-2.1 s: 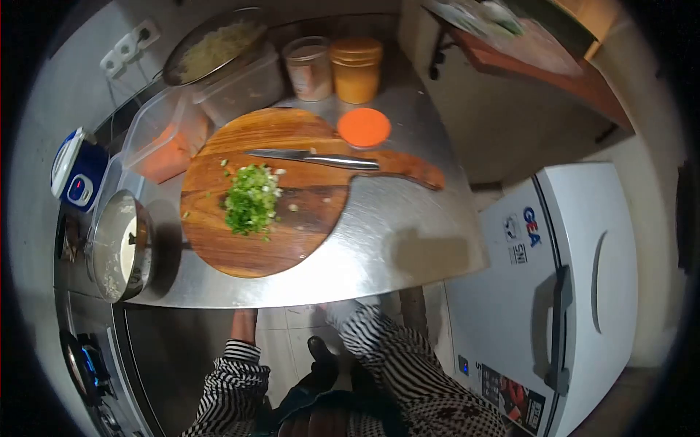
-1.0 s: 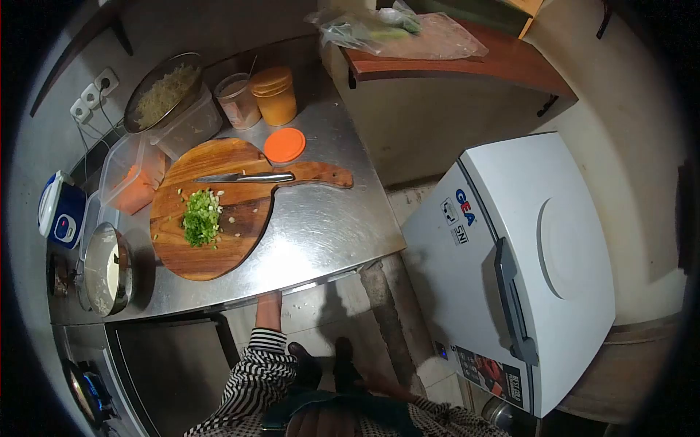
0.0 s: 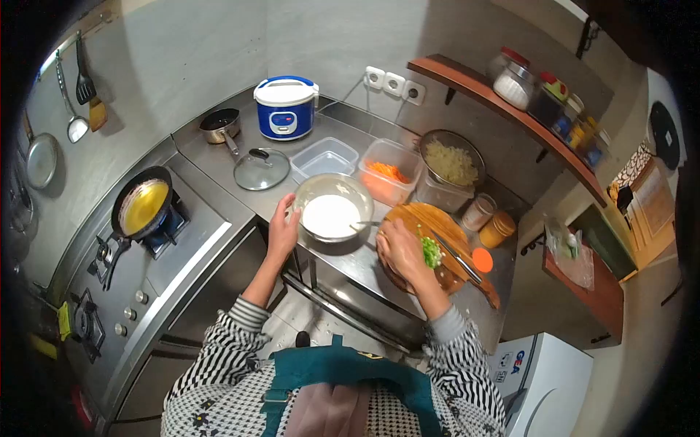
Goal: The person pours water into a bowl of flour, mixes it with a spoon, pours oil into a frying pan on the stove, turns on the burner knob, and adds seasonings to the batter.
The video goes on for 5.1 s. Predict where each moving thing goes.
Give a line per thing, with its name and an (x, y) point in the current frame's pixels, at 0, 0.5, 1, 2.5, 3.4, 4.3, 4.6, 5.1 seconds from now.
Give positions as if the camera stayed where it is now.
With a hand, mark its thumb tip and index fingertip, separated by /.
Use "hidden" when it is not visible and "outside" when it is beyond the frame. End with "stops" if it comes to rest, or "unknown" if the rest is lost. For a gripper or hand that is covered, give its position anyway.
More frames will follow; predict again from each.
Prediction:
steel mixing bowl of batter: (331, 208) (338, 214) (339, 213) (334, 208) (304, 168) (336, 197) (334, 198) (329, 208)
metal spoon: (366, 224) (348, 198) (350, 208) (356, 209) (339, 176) (294, 175) (299, 186) (293, 153)
left hand: (300, 213)/(297, 199) (304, 192)/(309, 180) (306, 192)/(311, 182) (311, 194)/(315, 182) (382, 294)/(428, 297) (307, 199)/(306, 180) stops
right hand: (384, 240)/(389, 236) (357, 199)/(361, 202) (362, 215)/(366, 215) (380, 223)/(379, 221) (354, 134)/(359, 131) (351, 220)/(353, 220) (347, 218)/(345, 219) (351, 184)/(355, 184)

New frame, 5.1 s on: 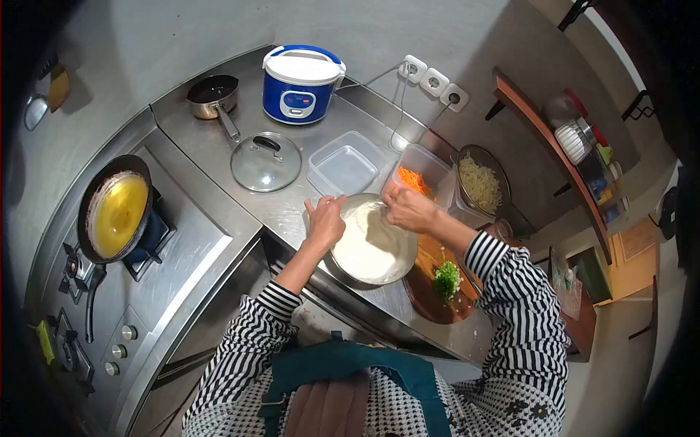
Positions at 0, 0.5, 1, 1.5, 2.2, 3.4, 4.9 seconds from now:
metal spoon: (385, 210) (403, 208) (408, 223) (408, 230) (410, 235) (410, 205) (375, 252)
right hand: (399, 213)/(403, 212) (417, 219)/(419, 215) (420, 231)/(421, 229) (405, 246)/(406, 247) (408, 257)/(407, 254) (410, 206)/(413, 205) (405, 275)/(401, 272)

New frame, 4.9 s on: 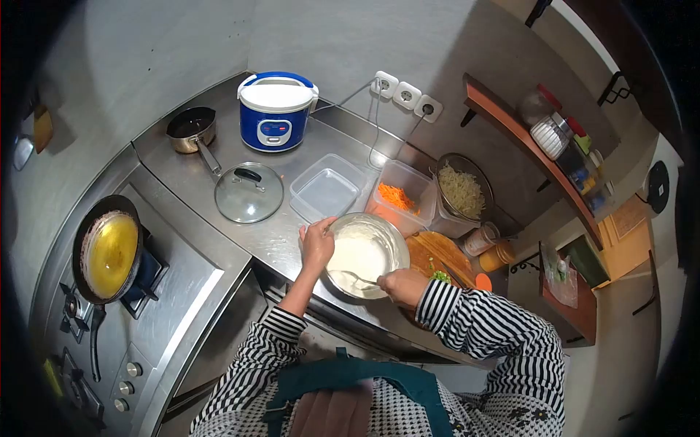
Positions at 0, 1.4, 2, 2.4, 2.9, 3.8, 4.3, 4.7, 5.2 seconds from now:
metal spoon: (359, 279) (382, 245) (342, 268) (389, 251) (382, 266) (382, 249) (375, 245) (382, 256) (378, 258)
left hand: (329, 234)/(335, 221) (319, 233)/(323, 220) (316, 224)/(318, 217) (298, 217)/(300, 212) (245, 247)/(249, 237) (270, 267)/(266, 249) (249, 272)/(246, 255) (277, 273)/(272, 252) (314, 276)/(314, 254)
right hand: (394, 291)/(390, 288) (390, 258)/(389, 255) (360, 273)/(359, 268) (415, 284)/(415, 273) (417, 284)/(416, 276) (409, 277)/(410, 271) (403, 274)/(405, 270) (413, 270)/(413, 267) (411, 269)/(409, 267)

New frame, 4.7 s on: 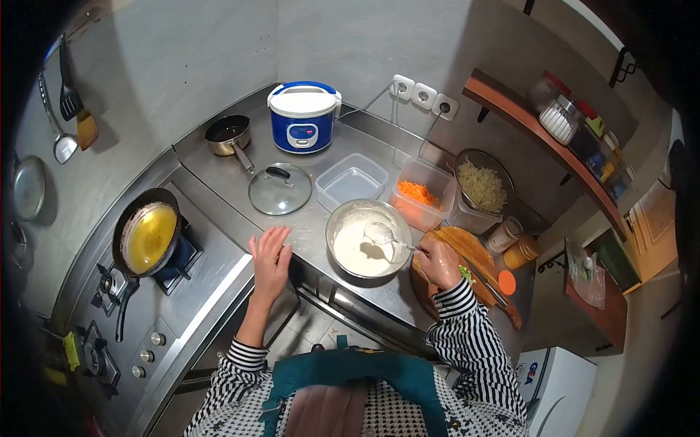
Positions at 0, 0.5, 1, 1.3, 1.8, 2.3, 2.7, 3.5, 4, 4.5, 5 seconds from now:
metal spoon: (390, 239) (387, 240) (375, 233) (372, 237) (389, 231) (400, 235) (397, 231) (388, 242) (371, 237) (390, 258) (406, 251)
left hand: (291, 248)/(288, 230) (323, 251)/(326, 234) (307, 232)/(342, 243) (310, 228)/(345, 239) (296, 233)/(329, 242) (222, 399)/(355, 413) (307, 352)/(339, 293) (325, 233)/(314, 200) (326, 229)/(312, 199) (277, 193)/(326, 183) (290, 299)/(432, 371)
right hand: (420, 254)/(421, 251) (416, 251)/(417, 251) (406, 243)/(408, 241) (404, 245)/(407, 243) (417, 242)/(420, 240) (424, 246)/(427, 245) (421, 242)/(423, 239) (393, 249)/(395, 246) (373, 249)/(375, 246) (399, 254)/(405, 249) (374, 338)/(374, 325)

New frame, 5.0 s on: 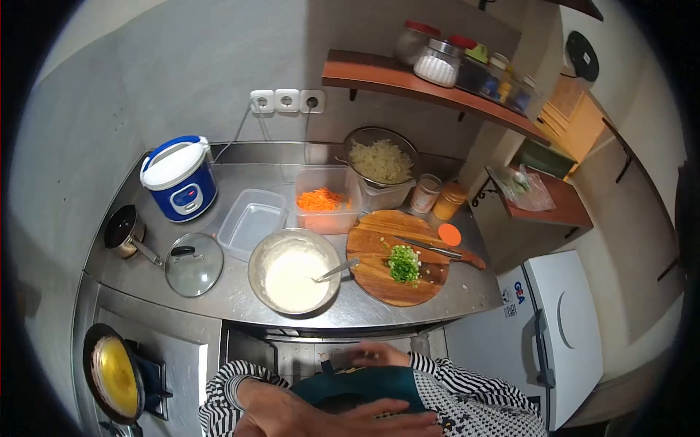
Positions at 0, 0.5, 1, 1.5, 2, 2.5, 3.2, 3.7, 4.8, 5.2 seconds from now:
orange plastic seasoning jar: (447, 203) (447, 203) (449, 203) (451, 204) (460, 205) (460, 205) (460, 205) (454, 207) (380, 315) (319, 306)
translucent orange jar lid: (454, 191) (454, 191) (452, 189) (454, 191) (464, 194) (464, 194) (464, 194) (456, 193) (415, 283) (363, 311)
left hand: outside/(427, 434) (354, 370)/(350, 366) (356, 407)/(348, 409) (375, 407)/(368, 408) (476, 287)/(486, 264) (568, 295)/(577, 283) (505, 283)/(516, 249) (449, 296)/(446, 265) (388, 331)/(362, 298) (316, 328)/(301, 290)
right hand: (358, 363)/(350, 352) (454, 284)/(451, 275) (455, 204)/(462, 190) (453, 205)/(461, 196) (475, 166)/(475, 159) (406, 140)/(407, 135) (464, 174)/(465, 166) (453, 205)/(459, 194) (422, 256)/(397, 264) (379, 273)/(343, 296)

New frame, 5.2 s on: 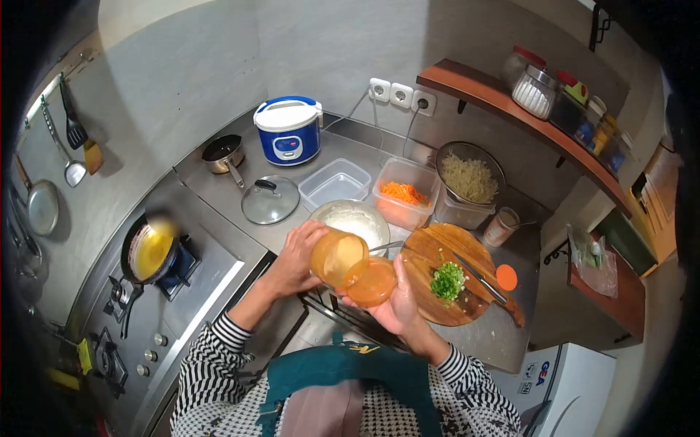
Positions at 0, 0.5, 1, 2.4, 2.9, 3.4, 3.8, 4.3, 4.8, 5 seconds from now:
orange plastic seasoning jar: (338, 258) (327, 239) (325, 233) (311, 225) (288, 211) (252, 215) (328, 260) (488, 276) (531, 257) (524, 265)
translucent orange jar lid: (371, 282) (353, 270) (346, 265) hidden (330, 246) (344, 187) (320, 227) (504, 252) (544, 247) (537, 255)
left hand: (326, 277)/(327, 232) (316, 258)/(316, 216) (317, 250)/(315, 205) (305, 244)/(297, 201) (292, 234)/(270, 191) (267, 240)/(240, 203) (335, 278)/(337, 229) (483, 294)/(484, 238) (315, 235)/(305, 224) (307, 246)/(295, 237)
right hand: (402, 256)/(362, 260) (387, 248)/(343, 246) (378, 243)/(336, 240) unknown

